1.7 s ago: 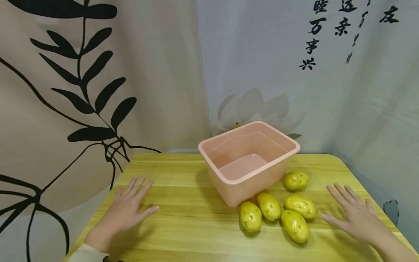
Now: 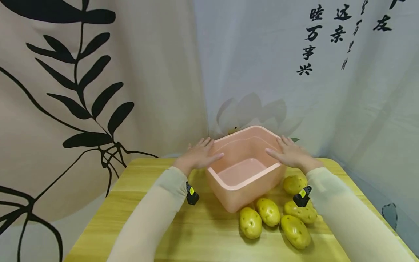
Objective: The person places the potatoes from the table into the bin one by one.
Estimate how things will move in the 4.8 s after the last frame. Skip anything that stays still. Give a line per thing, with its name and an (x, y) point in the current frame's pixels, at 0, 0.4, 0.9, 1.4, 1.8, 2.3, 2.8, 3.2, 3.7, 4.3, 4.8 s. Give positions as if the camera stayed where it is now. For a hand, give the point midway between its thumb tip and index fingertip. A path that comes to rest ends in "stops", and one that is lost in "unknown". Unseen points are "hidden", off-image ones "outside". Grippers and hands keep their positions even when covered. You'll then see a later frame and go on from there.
pink plastic bin: (245, 167) (244, 167) (241, 167) (235, 170) (227, 172) (218, 176) (210, 181) (205, 184) stops
left hand: (214, 147) (215, 145) (213, 146) (205, 150) (198, 157) (192, 169) (191, 181) (198, 190) (199, 194) (199, 191) (181, 156)
right hand: (268, 143) (267, 142) (265, 142) (255, 140) (247, 140) (234, 140) (224, 142) unknown

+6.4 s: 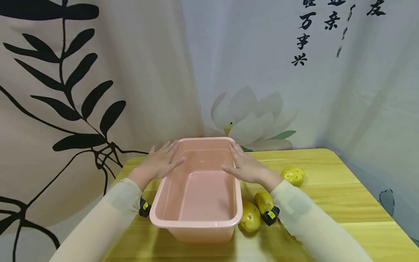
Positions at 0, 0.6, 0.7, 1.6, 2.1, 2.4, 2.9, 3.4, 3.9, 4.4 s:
pink plastic bin: (200, 188) (197, 196) (196, 198) (195, 204) (193, 205) (192, 206) (192, 207) stops
left hand: (177, 150) (171, 158) (170, 159) unknown

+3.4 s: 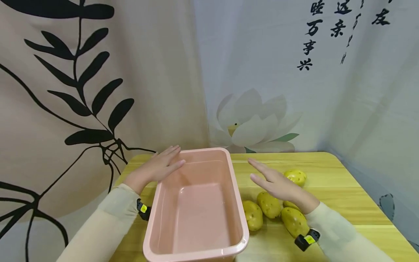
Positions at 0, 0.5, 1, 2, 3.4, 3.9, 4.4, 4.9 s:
yellow potato: (293, 206) (293, 206) (293, 206) (297, 199) (300, 201) (299, 197) (296, 194) (294, 189)
right hand: (245, 168) (294, 170) (312, 180) (296, 195) (299, 200) (299, 196) (294, 195) (291, 187)

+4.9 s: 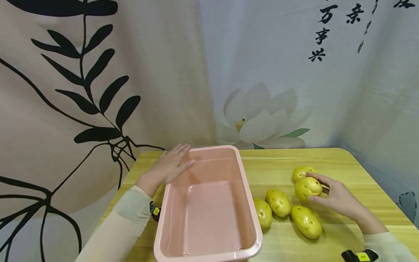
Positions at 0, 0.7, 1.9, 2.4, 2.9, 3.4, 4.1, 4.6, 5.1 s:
yellow potato: (308, 189) (298, 178) (266, 166) (242, 167) (216, 177) (199, 198) (187, 209) (184, 219) (188, 225)
right hand: (302, 184) (293, 174) (261, 163) (236, 164) (208, 176) (192, 196) (179, 208) (178, 218) (180, 222)

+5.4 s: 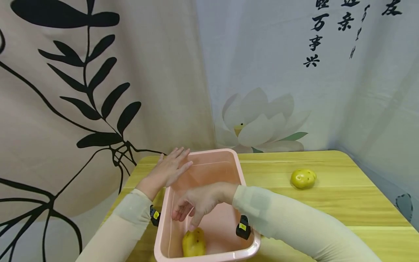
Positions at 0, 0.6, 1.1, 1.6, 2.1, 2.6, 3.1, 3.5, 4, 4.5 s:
right hand: (178, 223) (177, 220) (178, 219) (178, 218) (178, 215) (180, 217) (187, 209) (198, 202) (221, 191) (258, 183)

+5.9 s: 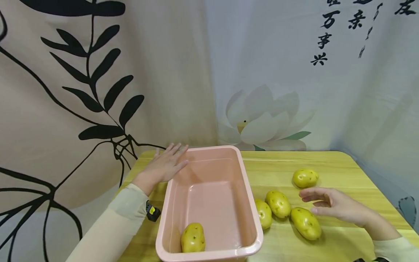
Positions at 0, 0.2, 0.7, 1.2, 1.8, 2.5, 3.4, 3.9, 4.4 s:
yellow potato: (306, 223) (306, 223) (306, 223) (307, 223) (308, 224) (315, 220) (313, 212) (311, 209) (311, 209)
right hand: (302, 200) (302, 204) (298, 208) (296, 213) (297, 214) (304, 210) (301, 202) stops

